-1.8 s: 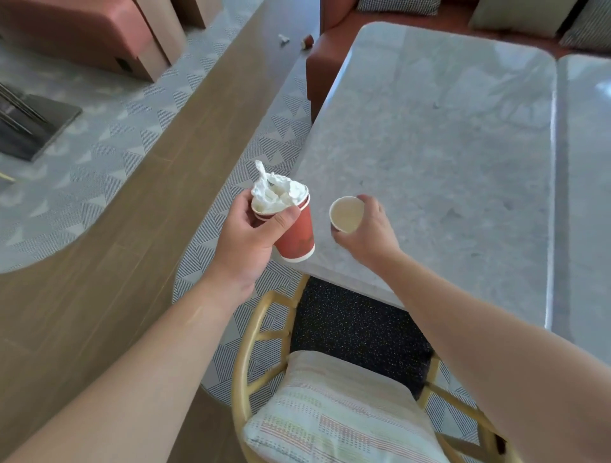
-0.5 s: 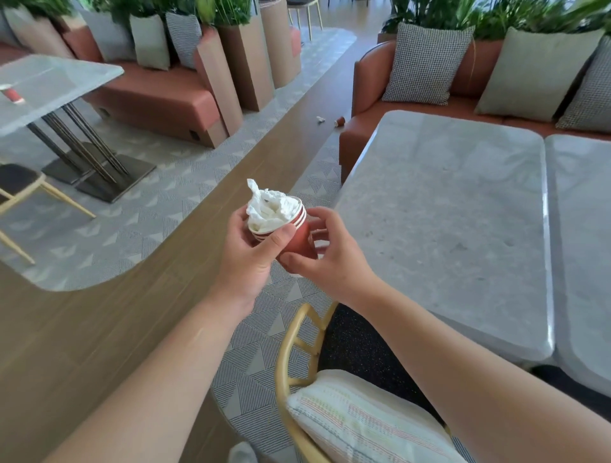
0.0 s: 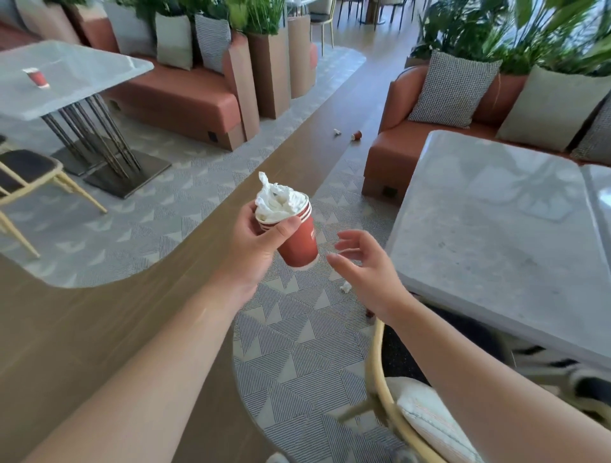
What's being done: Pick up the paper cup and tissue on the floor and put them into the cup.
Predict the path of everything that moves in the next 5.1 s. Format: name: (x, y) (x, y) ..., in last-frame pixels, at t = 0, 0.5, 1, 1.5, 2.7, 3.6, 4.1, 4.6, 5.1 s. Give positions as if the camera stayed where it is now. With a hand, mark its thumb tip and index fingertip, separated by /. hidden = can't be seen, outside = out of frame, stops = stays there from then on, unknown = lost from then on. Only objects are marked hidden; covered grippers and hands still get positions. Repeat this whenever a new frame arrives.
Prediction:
stack of red paper cups stuffed with tissue: (289, 225) (238, 217) (277, 164) (301, 129) (340, 202) (336, 242) (335, 214) (334, 159) (322, 90)
crumpled white tissue: (346, 286) (346, 286) (346, 286) (346, 286) (346, 286) (341, 284) (342, 250) (356, 166) (326, 86)
left hand: (299, 221)/(282, 201) (243, 214)/(234, 199) (283, 155)/(274, 154) (305, 122)/(301, 121) (343, 200)/(343, 198) (339, 241)/(339, 237) (338, 213)/(339, 210) (338, 157)/(341, 156) (325, 97)/(333, 82)
right hand: (326, 253)/(334, 236) (300, 239)/(300, 231) (323, 183)/(321, 183) (333, 146)/(333, 148) (343, 237)/(346, 236) (344, 285)/(345, 284) (341, 251)/(342, 251) (356, 166)/(353, 174) (324, 88)/(327, 85)

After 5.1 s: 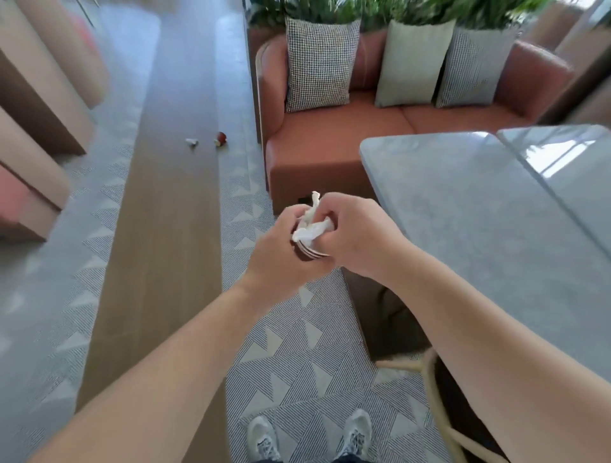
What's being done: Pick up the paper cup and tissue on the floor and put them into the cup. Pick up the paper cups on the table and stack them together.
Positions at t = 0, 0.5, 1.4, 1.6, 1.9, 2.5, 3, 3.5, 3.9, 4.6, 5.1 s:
stack of red paper cups stuffed with tissue: (310, 242) (245, 254) (139, 326) (64, 430) outside hidden hidden hidden hidden hidden hidden
crumpled white tissue: (313, 229) (237, 231) hidden hidden hidden hidden hidden hidden hidden hidden hidden
left hand: (335, 264)/(320, 213) (271, 256)/(245, 211) (148, 306)/(89, 292) (73, 407)/outside outside unknown
right hand: (311, 236)/(314, 226) (253, 240)/(238, 218) (178, 230)/(174, 241) (106, 291)/(103, 300) outside unknown

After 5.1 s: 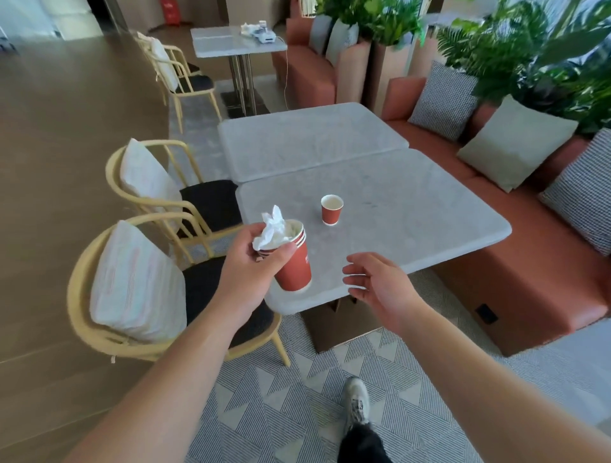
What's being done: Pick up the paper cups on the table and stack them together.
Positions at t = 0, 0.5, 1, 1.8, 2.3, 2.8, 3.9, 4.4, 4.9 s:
stack of red paper cups stuffed with tissue: (287, 255) (329, 181) (328, 171) (325, 197) (306, 174) (246, 201) outside outside hidden
left hand: (294, 246)/(281, 227) (336, 175)/(316, 167) (340, 179)/(324, 165) (335, 204)/(320, 192) (313, 173)/(293, 167) (250, 188)/(222, 189) outside outside unknown
right hand: (352, 259)/(345, 260) (359, 205)/(356, 207) (346, 196)/(345, 200) (339, 207)/(335, 203) (330, 185)/(325, 184) (272, 195)/(265, 195) outside outside unknown

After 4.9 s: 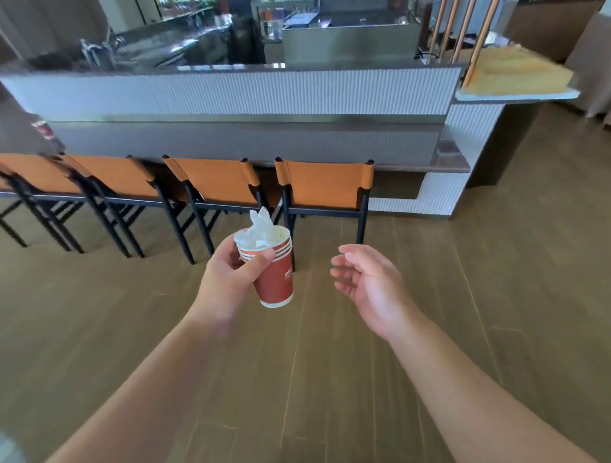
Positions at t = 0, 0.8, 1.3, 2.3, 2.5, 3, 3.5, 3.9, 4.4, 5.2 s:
stack of red paper cups stuffed with tissue: (270, 265) (107, 170) (103, 146) (11, 128) outside outside outside outside outside outside
left hand: (268, 252)/(262, 233) (99, 156)/(102, 155) (98, 132)/(95, 137) (4, 118)/(0, 124) outside outside outside outside outside outside
right hand: (346, 257)/(338, 250) (161, 161)/(155, 160) (142, 134)/(137, 134) (48, 116)/(42, 116) (11, 114)/(4, 114) outside outside outside (5, 111)/(6, 108) (29, 128)/(47, 120)

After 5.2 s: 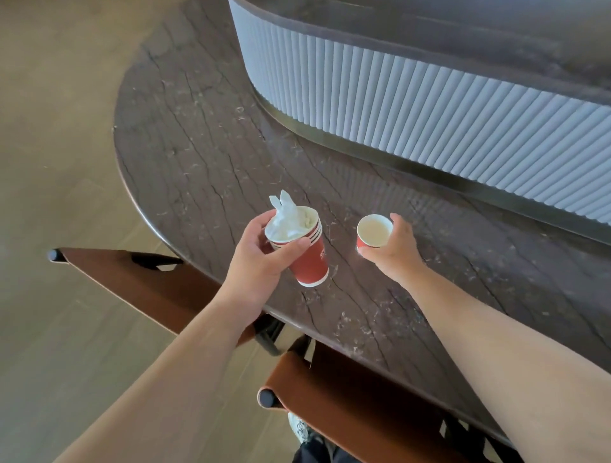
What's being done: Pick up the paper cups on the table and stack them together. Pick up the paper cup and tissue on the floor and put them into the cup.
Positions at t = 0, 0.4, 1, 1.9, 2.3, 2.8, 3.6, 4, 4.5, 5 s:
stack of red paper cups stuffed with tissue: (301, 245) (315, 226) (326, 187) outside outside outside outside outside outside outside
red paper cup: (373, 235) (369, 235) (350, 220) hidden hidden hidden hidden hidden hidden hidden
left hand: (308, 244)/(287, 213) (325, 221)/(298, 196) (339, 200)/(307, 166) outside outside outside outside outside outside outside
right hand: (356, 248)/(391, 214) (357, 246)/(380, 219) (321, 238)/(351, 183) outside outside outside outside outside outside outside

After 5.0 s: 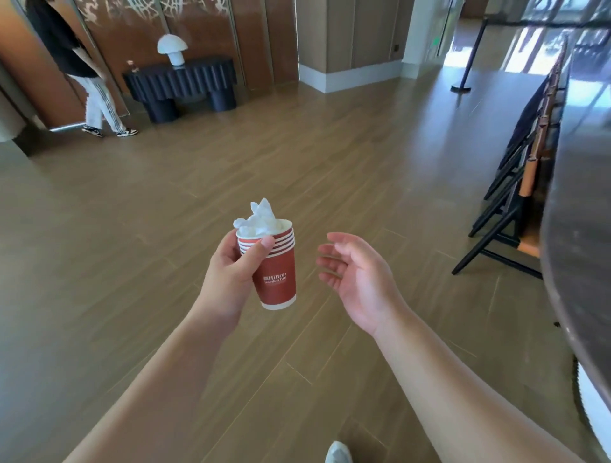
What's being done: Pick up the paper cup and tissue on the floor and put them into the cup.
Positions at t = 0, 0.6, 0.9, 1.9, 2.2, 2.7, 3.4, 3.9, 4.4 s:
stack of red paper cups stuffed with tissue: (271, 263) (316, 165) (304, 128) (366, 74) (386, 56) (388, 48) (397, 37) (422, 25) (427, 23)
left hand: (269, 240)/(269, 228) (317, 145)/(318, 148) (304, 111)/(308, 116) (368, 62)/(368, 67) (388, 43)/(388, 50) (389, 38)/(390, 41) (398, 30)/(399, 32) (424, 18)/(425, 19) (429, 14)/(429, 20)
right hand: (334, 246)/(325, 237) (362, 166)/(357, 160) (339, 128)/(336, 124) (391, 67)/(389, 67) (408, 56)/(406, 55) (407, 52)/(406, 51) (414, 34)/(413, 35) (436, 27)/(435, 27) (441, 24)/(440, 24)

